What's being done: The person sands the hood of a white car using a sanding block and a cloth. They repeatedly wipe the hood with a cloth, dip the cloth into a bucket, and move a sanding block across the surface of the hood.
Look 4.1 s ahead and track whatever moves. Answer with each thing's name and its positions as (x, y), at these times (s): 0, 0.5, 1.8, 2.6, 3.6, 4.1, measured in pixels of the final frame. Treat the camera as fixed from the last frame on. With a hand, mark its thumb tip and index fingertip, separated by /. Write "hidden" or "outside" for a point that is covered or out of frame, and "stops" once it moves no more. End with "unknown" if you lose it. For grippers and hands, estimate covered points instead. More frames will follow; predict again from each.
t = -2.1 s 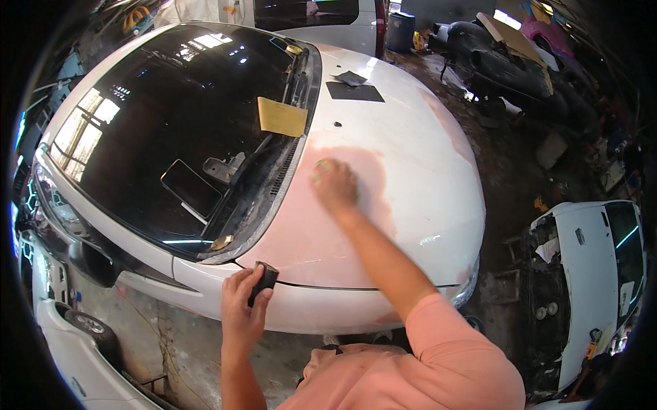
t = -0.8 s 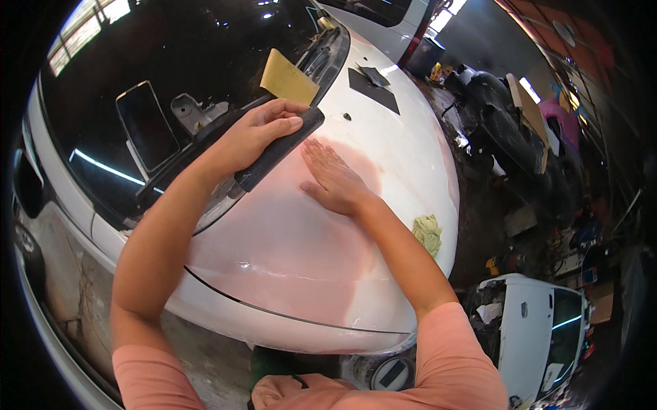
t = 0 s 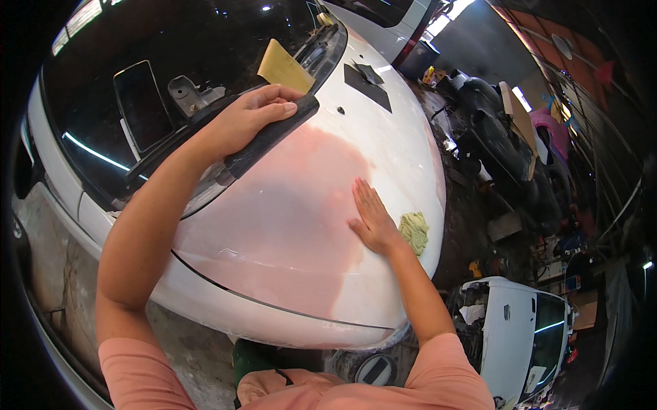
light green cloth: (414, 232) (414, 232) (408, 223) (330, 130) (422, 263) (422, 263)
black sanding block: (272, 136) (285, 138) (272, 135) (268, 143) (321, 164) (368, 181)
left hand: (296, 106)/(300, 104) (309, 107)/(317, 105) (295, 103)/(300, 103) (290, 114)/(296, 115) (328, 161)/(316, 152) (317, 156)/(313, 131)
right hand: (348, 220)/(355, 185) (346, 210)/(356, 177) (396, 226)/(415, 204) (316, 132)/(328, 127) (310, 188)/(338, 163) (360, 187)/(376, 175)

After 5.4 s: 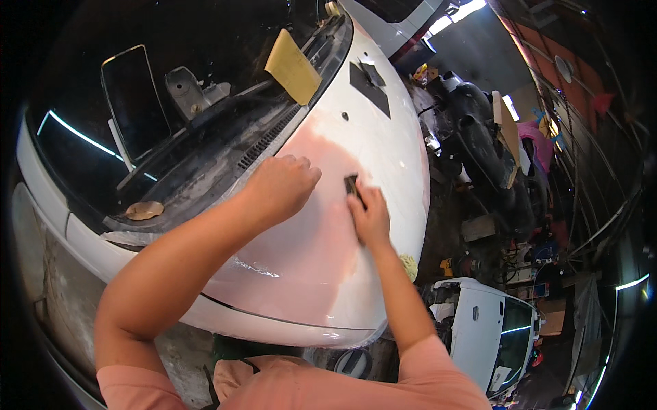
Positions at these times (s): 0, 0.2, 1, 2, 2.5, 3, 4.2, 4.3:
black sanding block: (354, 192) (373, 157) (341, 141) (344, 166) (352, 164) (352, 191) (313, 164) (312, 169)
left hand: (307, 185)/(301, 179) (318, 182)/(311, 177) (312, 175)/(307, 169) (304, 176)/(298, 171) (303, 173)/(297, 169) (302, 177)/(296, 172) (289, 139)/(285, 137) (289, 140)/(284, 138)
right hand: (348, 198)/(356, 182) (368, 152)/(375, 142) (345, 150)/(345, 135) (346, 175)/(346, 159) (350, 172)/(357, 160) (352, 199)/(357, 185) (326, 163)/(327, 144) (326, 166)/(327, 147)

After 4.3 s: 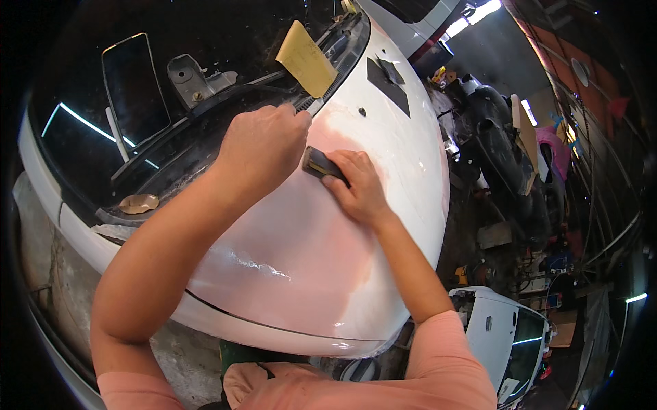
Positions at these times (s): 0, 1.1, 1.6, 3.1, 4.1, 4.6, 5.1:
black sanding block: (324, 166) (339, 158) (359, 149) (350, 158) (422, 304) (422, 372) (407, 381)
left hand: (298, 133)/(293, 130) (305, 140)/(297, 137) (311, 145)/(302, 141) (302, 146)/(296, 141) (325, 187)/(324, 146) (381, 212)/(373, 172) (364, 305)/(369, 262)
right hand: (340, 163)/(341, 143) (350, 160)/(354, 145) (362, 161)/(367, 148) (356, 163)/(362, 150) (416, 315)/(429, 299) (419, 378)/(424, 368) (405, 388)/(412, 377)

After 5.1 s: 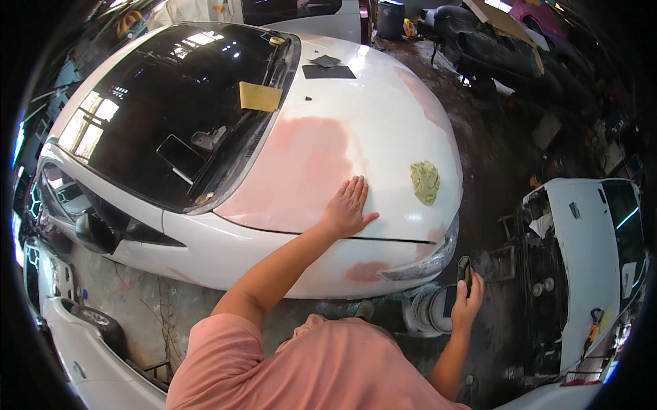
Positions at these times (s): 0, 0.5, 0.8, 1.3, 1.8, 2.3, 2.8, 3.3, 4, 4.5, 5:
light green cloth: (425, 181) (425, 181) (425, 181) (425, 181) (444, 218) (408, 212) (363, 205) (310, 197) (217, 178) (272, 157) (305, 144)
black sanding block: (465, 276) (437, 335) (433, 365) (444, 353) (443, 325) (432, 311) (472, 312) (369, 194) (307, 199) (293, 198) (295, 190)
left hand: (377, 214)/(363, 182) (320, 229)/(311, 196) (259, 230)/(247, 199) (412, 219)/(416, 182) (445, 228)/(451, 219) (420, 324)/(421, 320) (441, 300)/(447, 292) (313, 209)/(311, 187) (219, 168)/(216, 161) (279, 146)/(270, 140) (225, 176)/(222, 176)
right hand: (463, 283)/(469, 271) (434, 336)/(441, 333) (428, 364)/(433, 364) (441, 354)/(445, 354) (450, 317)/(442, 321) (438, 314)/(436, 318) (468, 315)/(472, 314) (374, 203)/(369, 187) (309, 206)/(292, 199) (295, 205)/(280, 200) (299, 198)/(282, 192)

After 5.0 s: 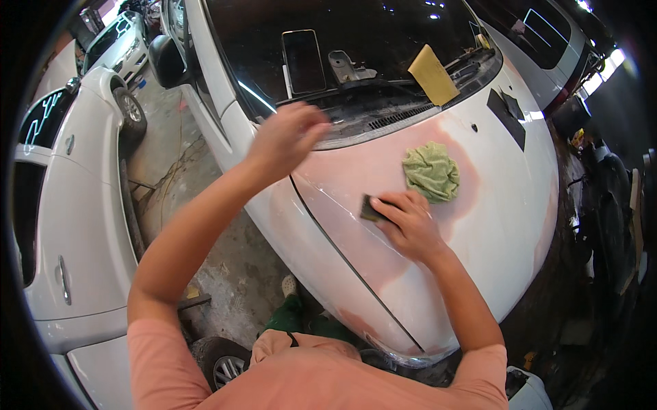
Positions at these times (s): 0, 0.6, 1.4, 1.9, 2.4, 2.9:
black sanding block: (378, 210) (313, 163) (350, 199) (326, 167) (312, 145) (321, 161)
left hand: (324, 128)/(320, 122) (267, 110)/(266, 94) (263, 111)/(266, 94) (267, 109)/(272, 95) (269, 106)/(274, 96) (264, 108)/(268, 99)
right hand: (374, 220)/(365, 199) (324, 185)/(316, 162) (351, 207)/(342, 186) (333, 181)/(318, 162) (323, 166)/(311, 148) (335, 182)/(322, 163)

